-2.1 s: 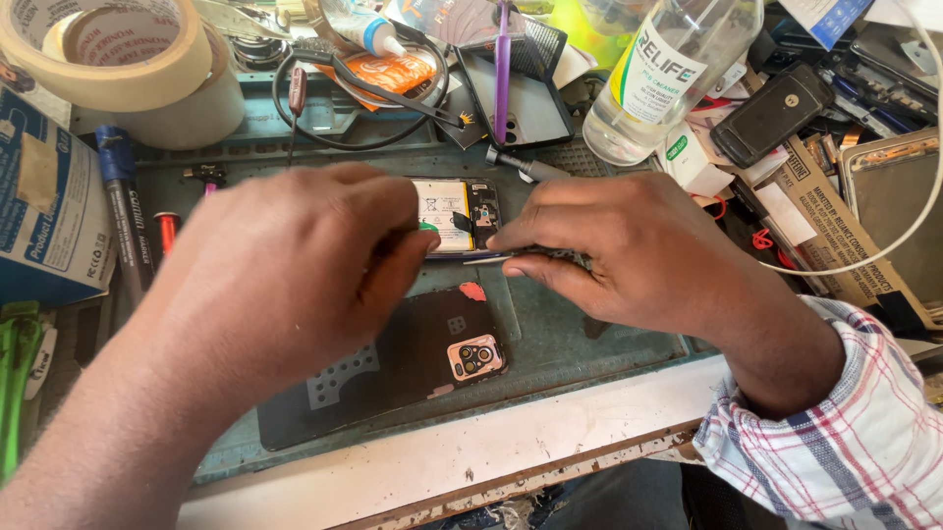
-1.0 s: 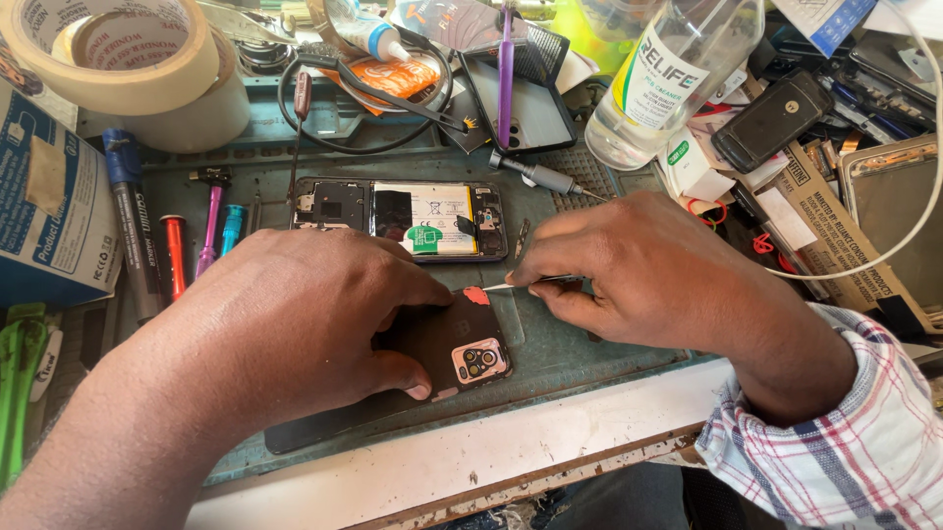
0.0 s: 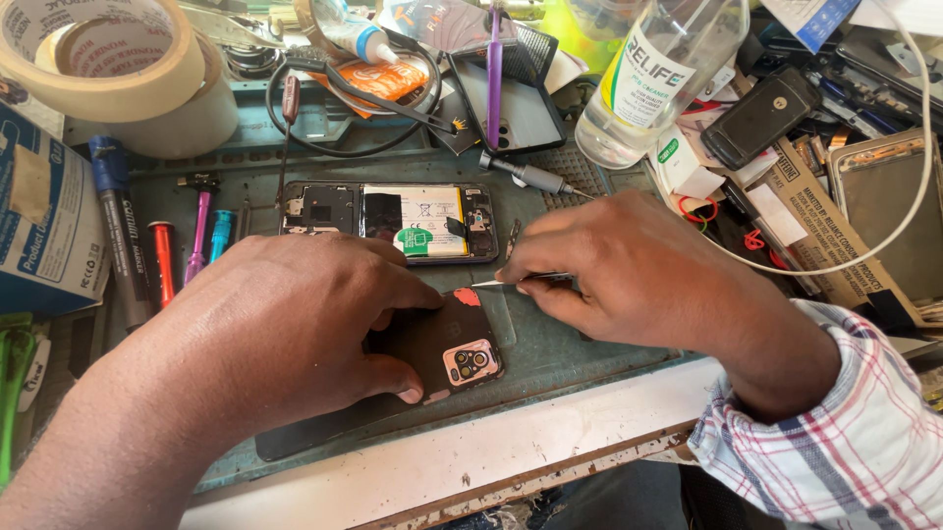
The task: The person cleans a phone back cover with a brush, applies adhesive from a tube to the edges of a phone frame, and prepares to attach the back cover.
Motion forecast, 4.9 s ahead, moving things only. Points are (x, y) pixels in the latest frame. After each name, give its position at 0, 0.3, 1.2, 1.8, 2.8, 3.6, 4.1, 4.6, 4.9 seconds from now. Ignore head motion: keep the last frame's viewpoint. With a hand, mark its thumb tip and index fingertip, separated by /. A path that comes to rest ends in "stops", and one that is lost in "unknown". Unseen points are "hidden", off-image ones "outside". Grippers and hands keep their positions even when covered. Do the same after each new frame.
metal tweezers: (554, 275) (555, 277) (558, 279) (552, 282) (527, 293) (530, 291) (539, 287) (527, 291) (530, 291)
left hand: (418, 403)/(434, 321) (420, 403)/(434, 321) (416, 404)/(425, 332) (420, 406)/(429, 333) (415, 409)/(418, 334) (419, 407)/(416, 340) (420, 408)/(423, 337) (415, 410)/(415, 338) (419, 411)/(416, 342)
right hand: (529, 295)/(521, 283) (533, 299)/(528, 287) (535, 298)/(527, 285) (527, 301)/(519, 286) (502, 310)/(505, 292) (501, 307)/(505, 292) (514, 304)/(510, 290) (501, 309)/(502, 294) (505, 313)/(507, 295)

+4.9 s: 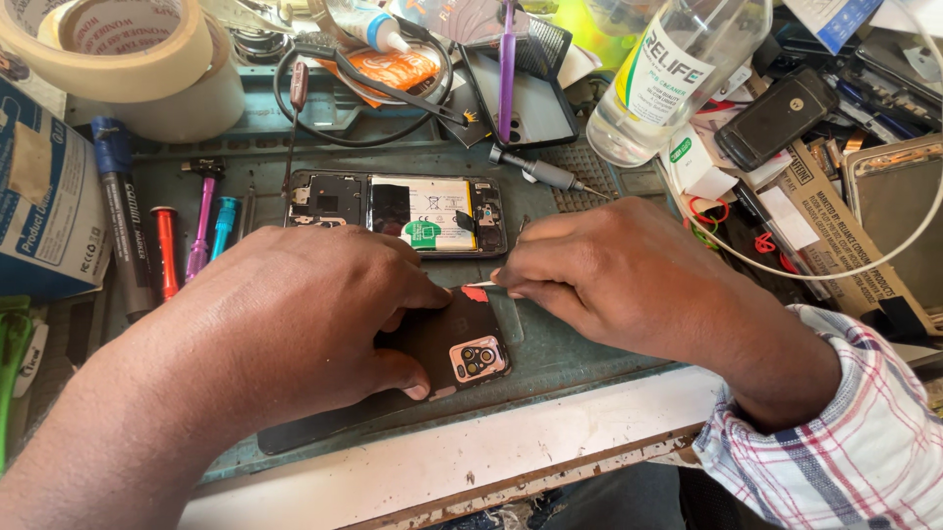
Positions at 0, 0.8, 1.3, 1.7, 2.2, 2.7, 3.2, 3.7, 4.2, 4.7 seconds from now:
metal tweezers: (542, 283) (539, 282) (544, 279) (540, 280) (540, 274) (548, 273) (541, 278) (553, 260) (540, 264) hidden
left hand: (427, 398)/(425, 330) (423, 397)/(421, 326) (427, 400)/(416, 333) (431, 397)/(423, 329) (426, 396)/(420, 344) (411, 369)/(407, 321) (419, 372)/(415, 306) (404, 317)/(397, 294) (456, 279)/(419, 263) (352, 372)/(300, 327)
right hand: (517, 304)/(518, 285) (507, 301)/(515, 283) (517, 298)/(521, 280) (510, 295)/(519, 281) (506, 294)/(513, 272) (512, 298)/(507, 274) (505, 297)/(502, 277) (509, 278)/(511, 260) (492, 283)/(487, 264) (485, 310)/(452, 289)

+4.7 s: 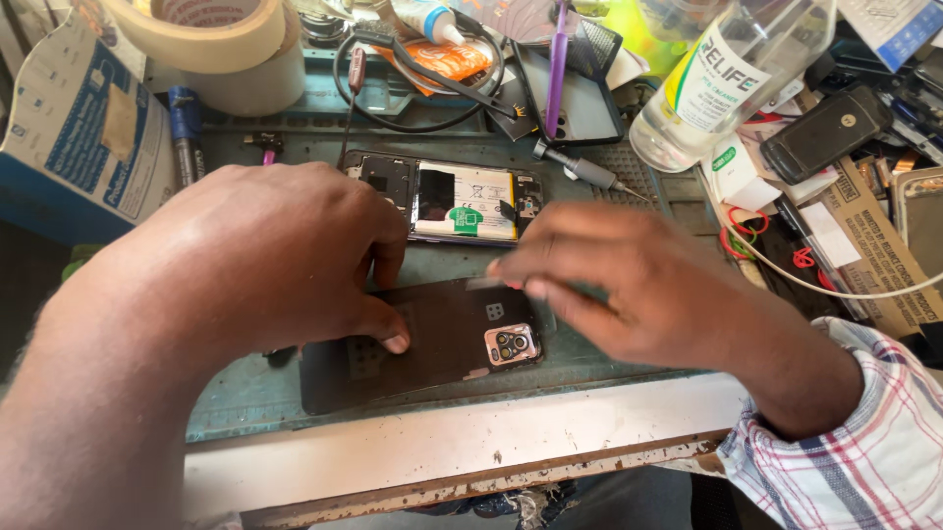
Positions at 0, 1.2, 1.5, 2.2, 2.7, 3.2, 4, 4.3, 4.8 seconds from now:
black phone back cover: (420, 343) (424, 341) (424, 340) (423, 339) (422, 336) (440, 341) stops
metal tweezers: hidden (556, 279) (552, 284) (544, 268) (548, 266) (601, 248) (665, 219) (624, 249) (601, 267)
left hand: (397, 347)/(350, 299) (379, 302)/(324, 273) (375, 295)/(337, 271) (401, 330)/(363, 292) (400, 332)/(365, 288) (421, 363)/(423, 296) (415, 278)/(399, 195) (419, 303)/(407, 206) (408, 305)/(411, 201)
right hand: (528, 298)/(497, 275) (536, 304)/(522, 280) (538, 307)/(525, 288) (512, 289)/(505, 274) (513, 278)/(510, 262) (553, 254)/(529, 223) (590, 244)/(576, 218) (558, 265)/(540, 244) (528, 289)/(525, 264)

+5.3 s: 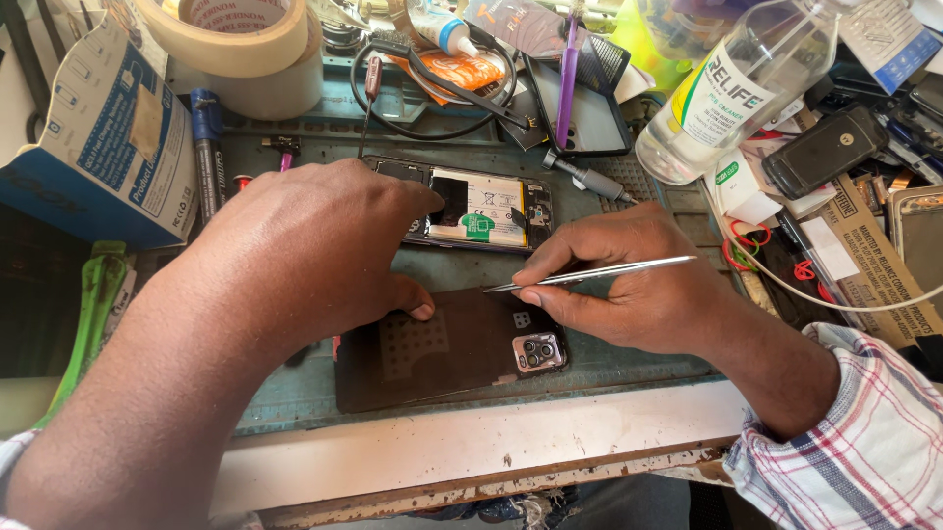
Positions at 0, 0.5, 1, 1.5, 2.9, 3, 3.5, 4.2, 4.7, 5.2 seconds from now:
black phone back cover: (449, 347) (451, 347) (451, 347) (450, 347) (450, 346) (455, 347) (473, 335) (477, 230) (483, 286) (479, 232)
metal tweezers: (592, 272) (592, 279) (594, 283) (595, 284) (619, 287) (644, 286) (687, 260) (641, 363) stops
purple toothbrush: (567, 84) (567, 84) (567, 84) (567, 84) (567, 84) (567, 84) (567, 84) (588, 72) (625, 16) (637, 109)
left hand: (416, 310)/(411, 229) (417, 307)/(417, 221) (416, 307)/(419, 222) (415, 307)/(421, 217) (505, 348)/(489, 288) (510, 334)/(494, 288) (461, 310)/(455, 301) (470, 196)/(427, 200) (478, 298)/(463, 239) (449, 175)/(453, 159)
right hand: (535, 301)/(528, 283) (530, 300)/(530, 284) (533, 302)/(533, 286) (529, 302)/(530, 285) (537, 332)/(554, 296) (549, 318)/(571, 294) (588, 292)/(595, 268) (594, 118)/(583, 90) (606, 86)/(626, 61) (676, 134)/(659, 113)

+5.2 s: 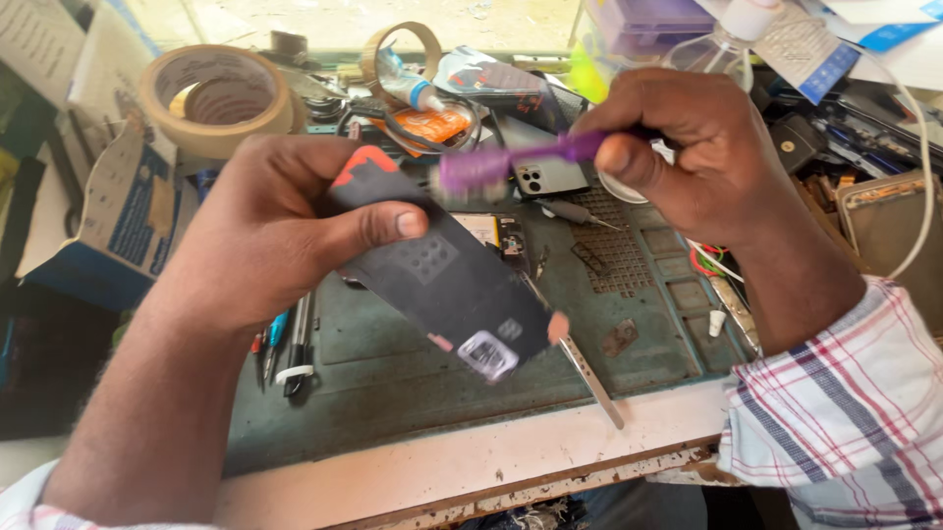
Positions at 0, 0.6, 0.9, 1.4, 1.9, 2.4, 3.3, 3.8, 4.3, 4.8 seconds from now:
black phone back cover: (439, 265) (404, 337) (404, 313) (427, 245) (452, 245) (406, 218) (402, 213) (396, 203) (392, 205) (414, 238)
purple toothbrush: (553, 152) (501, 195) (515, 214) (608, 143) (567, 169) (568, 199) (554, 203) (555, 202) (585, 185) (564, 191)
left hand: (412, 222)/(416, 209) (387, 178)/(386, 234) (380, 167)/(377, 226) (333, 107)/(365, 152) (476, 339)/(490, 181) (434, 274)/(425, 161) (431, 260)/(397, 165) (433, 255)/(386, 146) (426, 246)/(386, 151) (422, 209)/(400, 193)
right hand: (598, 164)/(586, 149) (546, 203)/(526, 180) (560, 218)/(535, 193) (584, 259)/(562, 223) (541, 226)/(554, 236) (613, 178)/(612, 181) (587, 194)/(602, 183) (583, 189)/(594, 180) (597, 167)/(605, 164) (585, 178)/(598, 168)

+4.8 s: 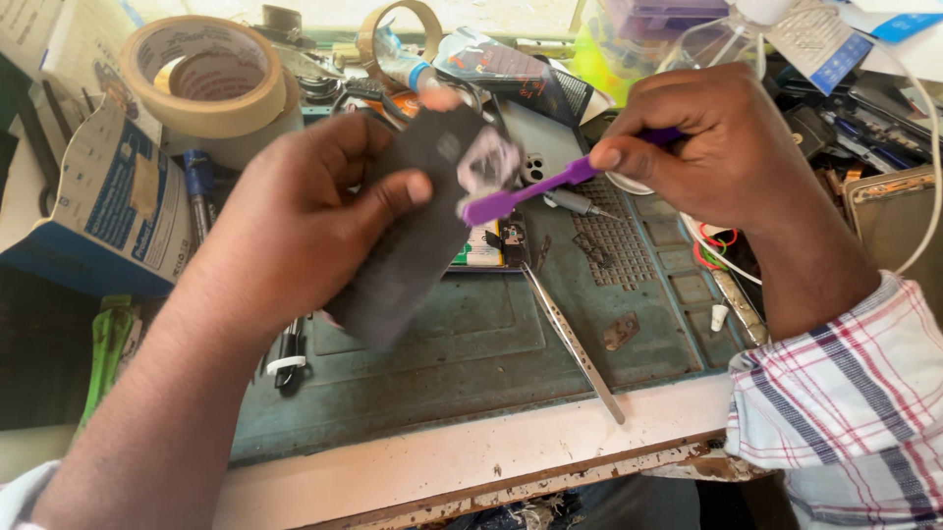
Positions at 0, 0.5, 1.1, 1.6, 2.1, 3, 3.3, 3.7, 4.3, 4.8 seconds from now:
black phone back cover: (415, 221) (398, 184) (382, 145) (346, 124) (436, 355) (415, 380) (437, 358) stops
metal tweezers: (573, 343) (573, 343) (573, 343) (573, 343) (573, 343) (585, 336) (651, 261) (662, 257) (673, 278) (673, 278)
purple toothbrush: (572, 175) (528, 220) (514, 220) (563, 146) (567, 81) (551, 117) stops
left hand: (424, 191)/(402, 174) (387, 126)/(389, 117) (371, 105)/(352, 70) (326, 77)/(309, 40) (487, 324)/(477, 310) (475, 375)/(467, 342) (485, 346)/(494, 296) (486, 320)/(502, 290) (444, 206)/(430, 209) (414, 113)/(415, 106)
right hand: (592, 163)/(606, 153) (542, 213)/(548, 212) (534, 209)/(551, 199) (596, 128)/(597, 128) (573, 147)/(566, 93) (537, 294)/(581, 295) (601, 240)/(624, 229) (623, 240)/(649, 219) (594, 211)/(631, 196) (562, 203)/(588, 182)

